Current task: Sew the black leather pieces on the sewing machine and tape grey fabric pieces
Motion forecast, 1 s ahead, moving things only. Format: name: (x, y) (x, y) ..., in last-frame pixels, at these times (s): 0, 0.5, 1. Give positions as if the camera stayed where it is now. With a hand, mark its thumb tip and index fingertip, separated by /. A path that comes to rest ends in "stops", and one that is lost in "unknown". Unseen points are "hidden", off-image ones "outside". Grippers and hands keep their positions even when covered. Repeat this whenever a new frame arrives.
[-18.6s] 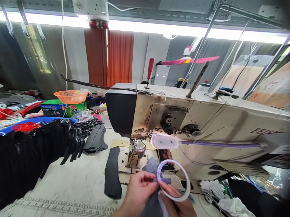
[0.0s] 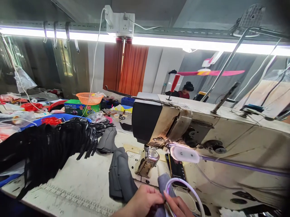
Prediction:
grey fabric piece: (160, 206) (142, 199) (124, 176)
left hand: (166, 201)/(161, 205) (144, 178)/(142, 185) (118, 153)/(120, 155)

